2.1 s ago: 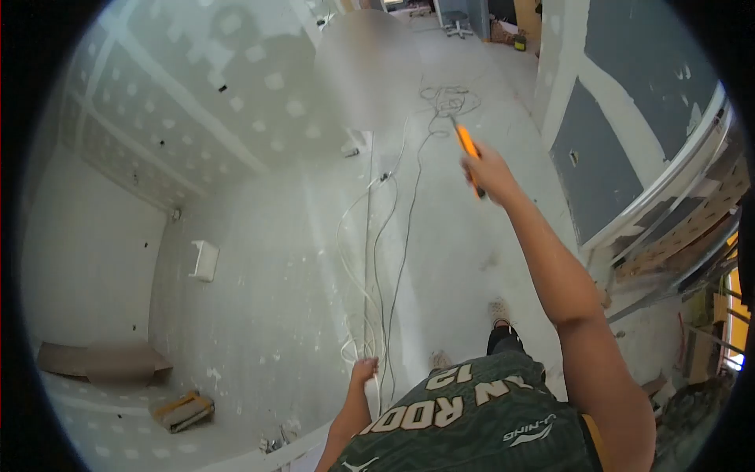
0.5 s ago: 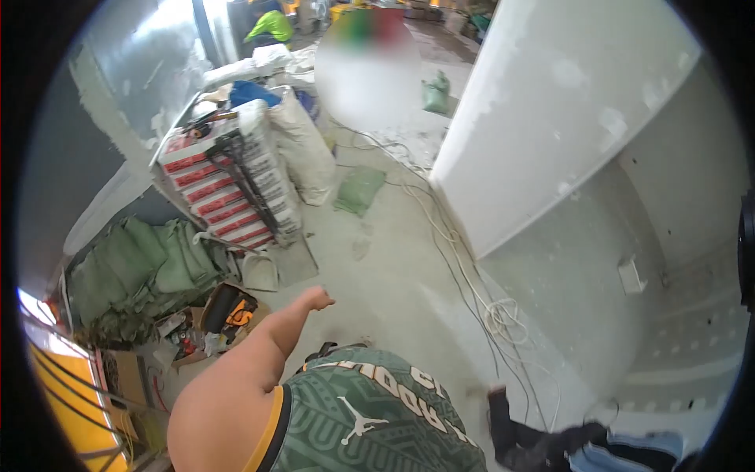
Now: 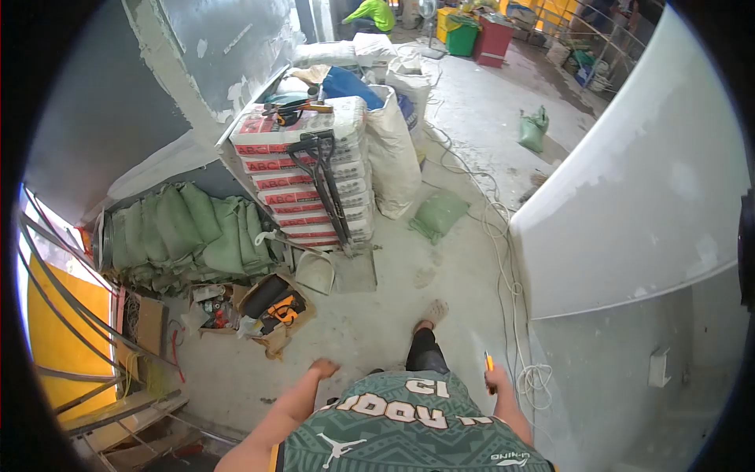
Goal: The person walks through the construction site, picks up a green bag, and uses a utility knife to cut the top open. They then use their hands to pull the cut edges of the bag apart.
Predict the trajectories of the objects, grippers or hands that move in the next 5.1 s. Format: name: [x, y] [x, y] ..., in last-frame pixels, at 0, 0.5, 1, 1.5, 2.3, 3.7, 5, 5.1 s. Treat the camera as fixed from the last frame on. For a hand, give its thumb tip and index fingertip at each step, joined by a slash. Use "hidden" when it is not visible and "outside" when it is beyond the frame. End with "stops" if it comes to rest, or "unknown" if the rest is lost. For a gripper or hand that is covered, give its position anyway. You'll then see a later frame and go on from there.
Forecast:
orange utility knife: [490, 366] [473, 259] [467, 217] [490, 171] [445, 229] [485, 173] [351, 26] [352, 23]
green woven bag: [439, 216] [439, 216] [439, 216] [439, 216] [442, 215] [464, 194] [334, 77] [333, 78]
left hand: [342, 365]/[335, 368] [368, 352]/[369, 366] [374, 227]/[382, 239] [410, 171]/[406, 179] [421, 222]/[414, 217] [453, 188]/[454, 193] [297, 40]/[303, 45] [293, 40]/[299, 45]
right hand: [487, 369]/[486, 371] [474, 261]/[473, 262] [466, 219]/[469, 218] [482, 172]/[486, 176] [439, 226]/[441, 231] [482, 180]/[486, 179] [342, 31]/[343, 34] [342, 26]/[344, 30]

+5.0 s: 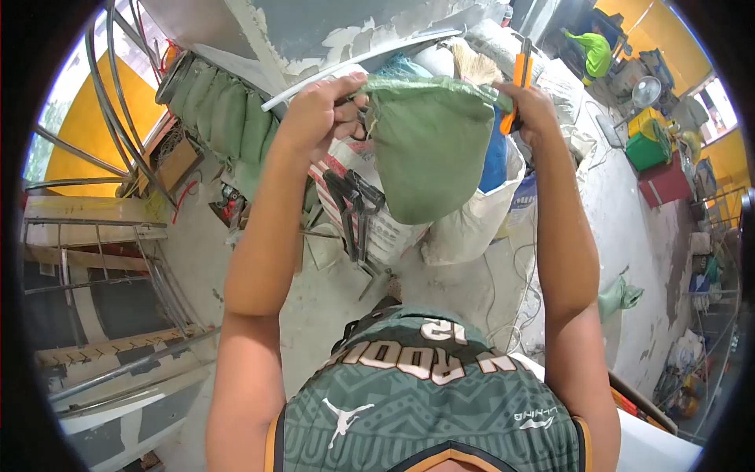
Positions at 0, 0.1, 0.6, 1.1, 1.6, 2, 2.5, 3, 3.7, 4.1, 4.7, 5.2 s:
orange utility knife: [519, 83] [527, 77] [535, 215] [525, 292] [522, 268] [520, 282] [514, 287] [524, 290] [536, 251] [563, 140] [530, 120] [532, 128]
green woven bag: [429, 144] [428, 142] [421, 136] [421, 136] [421, 136] [421, 136] [421, 136] [421, 136] [443, 153] [462, 153] [468, 164] [478, 164]
left hand: [355, 72]/[361, 91] [353, 66]/[358, 85] [331, 115]/[336, 120] [402, 280]/[395, 287] [374, 343]/[375, 350] [384, 318]/[381, 324] [536, 184]/[528, 171] [527, 148]/[524, 140] [506, 98]/[504, 88] [517, 100]/[507, 94] [508, 103]/[490, 102] [507, 108]/[490, 105]
right hand: [498, 81]/[497, 85] [506, 70]/[507, 77] [529, 210]/[531, 215] [521, 291]/[521, 298] [520, 264]/[523, 274] [517, 279]/[519, 288] [513, 287]/[513, 291] [521, 289]/[522, 296] [534, 249]/[534, 255] [567, 151]/[564, 136] [537, 124]/[527, 111] [537, 129]/[529, 128]

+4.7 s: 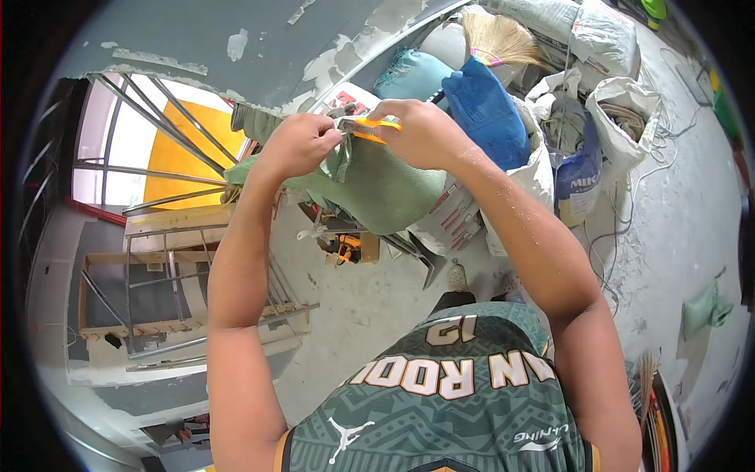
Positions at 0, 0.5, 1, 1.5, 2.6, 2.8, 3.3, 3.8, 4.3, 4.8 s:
orange utility knife: [376, 127] [392, 131] [390, 133] [405, 162] [443, 223] [470, 184] [404, 119] [379, 103] [408, 112] [386, 122]
green woven bag: [375, 183] [376, 183] [376, 185] [378, 186] [370, 182] [370, 182] [360, 180] [356, 186] [357, 182] [370, 188]
left hand: [333, 128]/[323, 135] [333, 135]/[321, 140] [337, 136]/[324, 142] [338, 134]/[327, 151] [248, 107]/[248, 123] [282, 118]/[273, 88] [333, 102]/[338, 94] [331, 117]/[343, 110] [331, 122]/[341, 114] [350, 143]/[359, 131]
right hand: [383, 128]/[377, 116] [387, 134]/[404, 127] [383, 132]/[397, 130] [400, 161]/[416, 161] [440, 213]/[449, 219] [467, 171]/[465, 174] [383, 132]/[389, 132] [359, 117]/[368, 123] [386, 122]/[389, 129] [375, 131]/[384, 131]

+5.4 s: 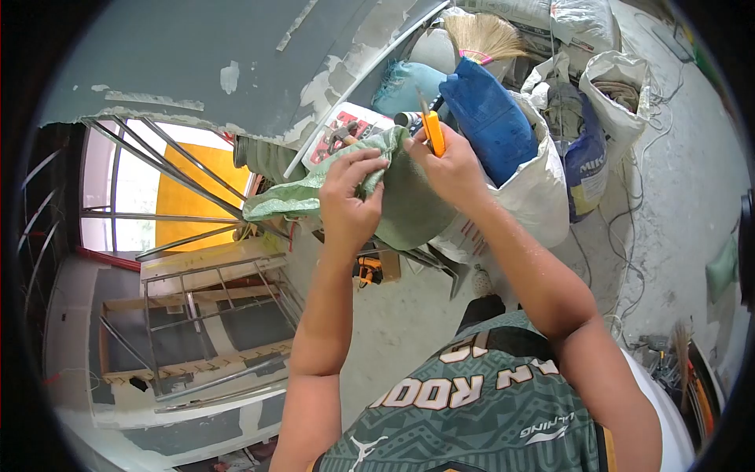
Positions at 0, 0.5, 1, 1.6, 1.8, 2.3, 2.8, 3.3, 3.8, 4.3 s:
orange utility knife: [433, 131] [433, 142] [421, 128] [409, 138] [449, 117] [398, 121] [408, 112] [413, 124] [406, 123] [408, 127]
green woven bag: [389, 192] [396, 189] [395, 189] [361, 176] [348, 174] [344, 169] [359, 164] [379, 171] [387, 171] [385, 174]
left hand: [378, 171]/[380, 156] [386, 188]/[388, 165] [383, 194]/[388, 169] [370, 197]/[380, 171] [372, 190]/[377, 167] [374, 187]/[376, 164] [385, 184]/[385, 163] [375, 146]/[363, 131] [366, 138]/[366, 138] [374, 138]/[370, 137]
right hand: [417, 136]/[426, 146] [422, 151]/[426, 141] [411, 137]/[418, 130] [397, 146]/[404, 140] [426, 112]/[428, 123] [385, 133]/[390, 133] [394, 129]/[407, 133] [396, 142]/[401, 145] [391, 138]/[399, 141] [394, 137]/[399, 136]

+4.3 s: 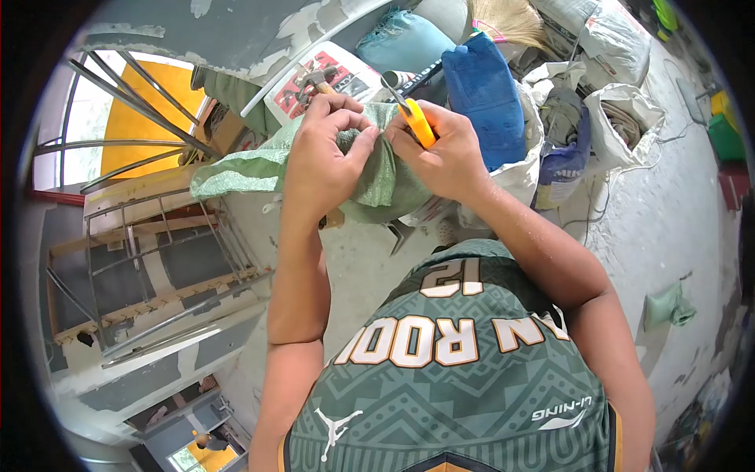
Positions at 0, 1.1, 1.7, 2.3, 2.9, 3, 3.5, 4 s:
orange utility knife: [416, 122] [414, 112] [416, 107] [421, 97] [422, 97] [420, 97] [421, 99] [413, 97]
left hand: [371, 127]/[366, 121] [368, 119]/[364, 114] [377, 123]/[374, 113] [373, 118]/[375, 103] [381, 120]/[376, 109] [378, 118]/[372, 109] stops
right hand: [395, 130]/[402, 128] [393, 122]/[400, 119] [394, 119]/[400, 116] [392, 113]/[397, 117] [396, 110]/[398, 115] [393, 112]/[396, 117] [396, 116]/[402, 121] [394, 107]/[401, 93]

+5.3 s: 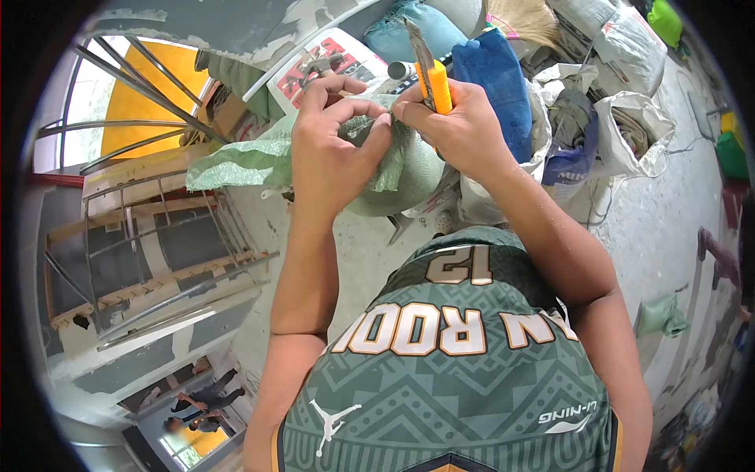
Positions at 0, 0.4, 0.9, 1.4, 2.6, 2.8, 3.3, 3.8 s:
orange utility knife: [435, 86] [429, 94] [454, 95] [437, 96] [475, 86] [534, 68] [513, 67] [506, 57]
green woven bag: [385, 165] [387, 167] [388, 167] [390, 166] [359, 152] [382, 139] [396, 138] [342, 139]
left hand: [383, 119]/[378, 108] [387, 116]/[376, 106] [401, 127]/[391, 101] [392, 128]/[381, 103] [322, 88]/[312, 92] [346, 69]/[339, 71] [368, 72]/[354, 78] [340, 39]/[331, 42]
right hand: [403, 107]/[406, 111] [404, 112]/[406, 113] [423, 95]/[425, 100] [405, 109]/[410, 104] [441, 74]/[438, 82] [518, 42]/[514, 47] [485, 50]/[483, 51] [484, 39]/[486, 55]

